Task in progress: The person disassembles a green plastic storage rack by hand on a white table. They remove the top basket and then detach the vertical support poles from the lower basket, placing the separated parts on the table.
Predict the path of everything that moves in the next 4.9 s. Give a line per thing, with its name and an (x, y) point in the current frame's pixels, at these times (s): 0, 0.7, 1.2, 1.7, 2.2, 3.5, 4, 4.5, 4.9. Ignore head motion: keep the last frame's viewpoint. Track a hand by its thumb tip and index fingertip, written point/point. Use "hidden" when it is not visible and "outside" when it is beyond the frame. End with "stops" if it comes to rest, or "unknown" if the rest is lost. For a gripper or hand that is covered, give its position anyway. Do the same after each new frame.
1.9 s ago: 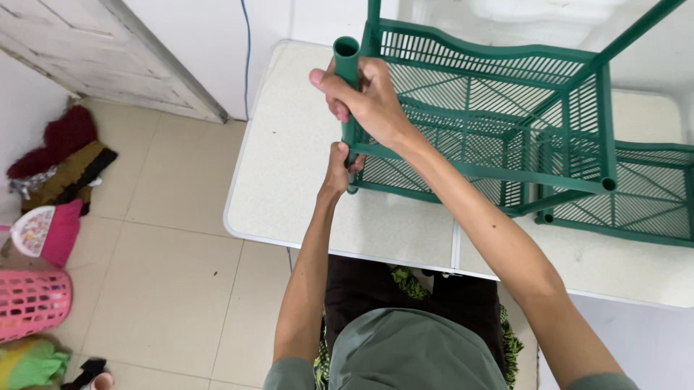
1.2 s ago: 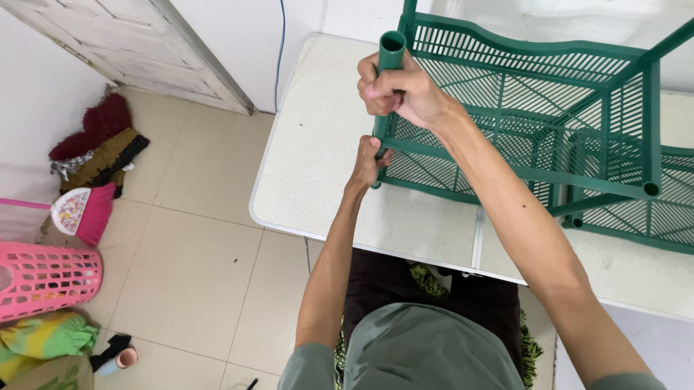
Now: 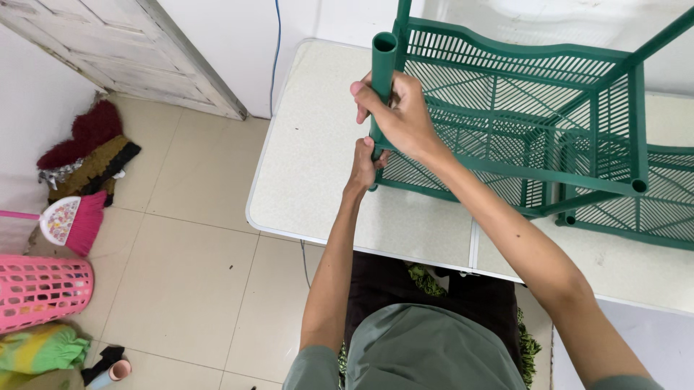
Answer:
right hand: (357, 87)/(361, 101) (355, 93)/(379, 111) (355, 89)/(370, 112) (354, 90)/(364, 105) (361, 92)/(385, 110) (362, 96)/(369, 110) (355, 86)/(374, 116) (357, 98)/(364, 115) (362, 103)/(378, 122)

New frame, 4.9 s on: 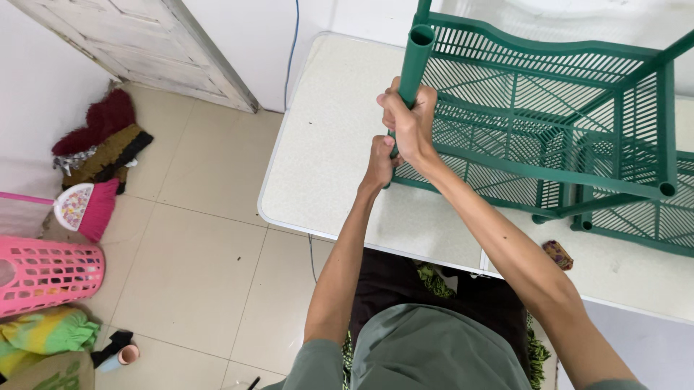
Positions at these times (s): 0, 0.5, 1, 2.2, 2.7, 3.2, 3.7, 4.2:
green plastic pole: (410, 79) (409, 79) (408, 82) (413, 83) (412, 74) (479, 63) (562, 102) (507, 85)
left hand: (386, 136)/(395, 159) (387, 138)/(398, 159) (383, 140)/(394, 162) (387, 143)/(393, 165) (387, 142)/(395, 165) (383, 140)/(394, 159) (378, 139)/(393, 161) (360, 152)/(359, 148)
right hand: (384, 97)/(400, 117) (388, 109)/(407, 117) (384, 105)/(391, 117) (391, 116)/(400, 125) (401, 117)/(411, 124) (458, 93)/(448, 103) (536, 106)/(539, 92) (517, 118)/(502, 85)

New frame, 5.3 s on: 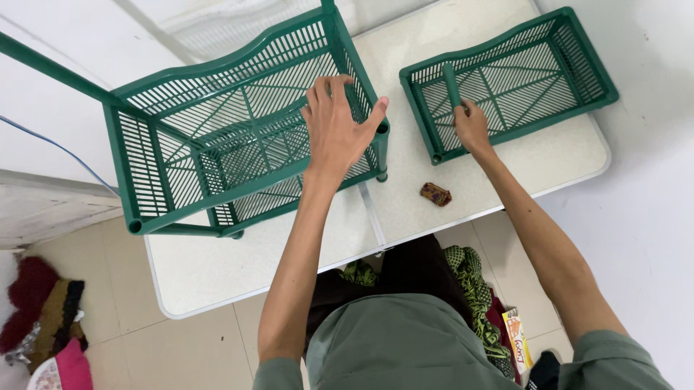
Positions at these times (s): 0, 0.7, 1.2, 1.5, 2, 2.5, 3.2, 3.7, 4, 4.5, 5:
green plastic pole: (454, 95) (433, 114) (421, 136) (421, 136) (421, 136) (421, 136) hidden hidden hidden hidden hidden
green plastic basket rack: (252, 146) (253, 140) (249, 123) (258, 128) (261, 149) (238, 168) (238, 158) (232, 171) (232, 179) stops
green plastic pole: (327, 4) (327, 4) (327, 4) (327, 4) (327, 4) (327, 4) (376, 110) (373, 126) (372, 126) (379, 132) (378, 128)
left hand: (386, 107)/(353, 85) (392, 134)/(349, 98) (385, 149)/(362, 105) (369, 179)/(358, 149) (308, 230)/(304, 218) (300, 212)/(278, 219) (368, 186)/(367, 168) (362, 199)/(355, 188) (354, 203)/(352, 176) (353, 206)/(347, 185) (348, 206)/(344, 184)
right hand: (459, 107)/(457, 99) (442, 121)/(440, 111) (398, 58)/(393, 47) (374, 82)/(377, 71) (357, 128)/(364, 134) (369, 170)/(365, 148) (331, 121)/(348, 142) (328, 161)/(351, 168) (312, 156)/(325, 170) (314, 158)/(346, 178) (321, 169)/(335, 176)

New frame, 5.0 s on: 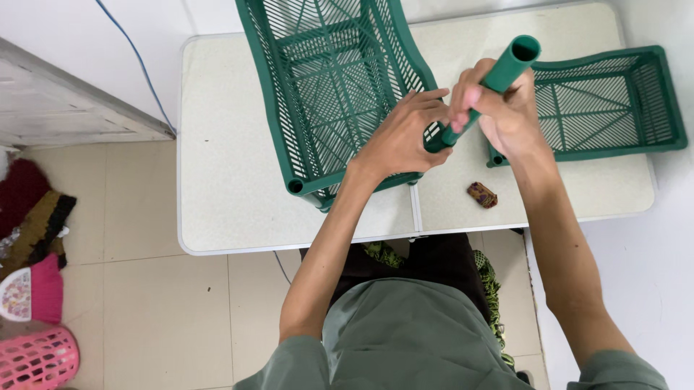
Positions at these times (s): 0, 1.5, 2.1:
right hand: (466, 92)/(472, 106) (474, 45)/(477, 98) (469, 83)/(504, 99)

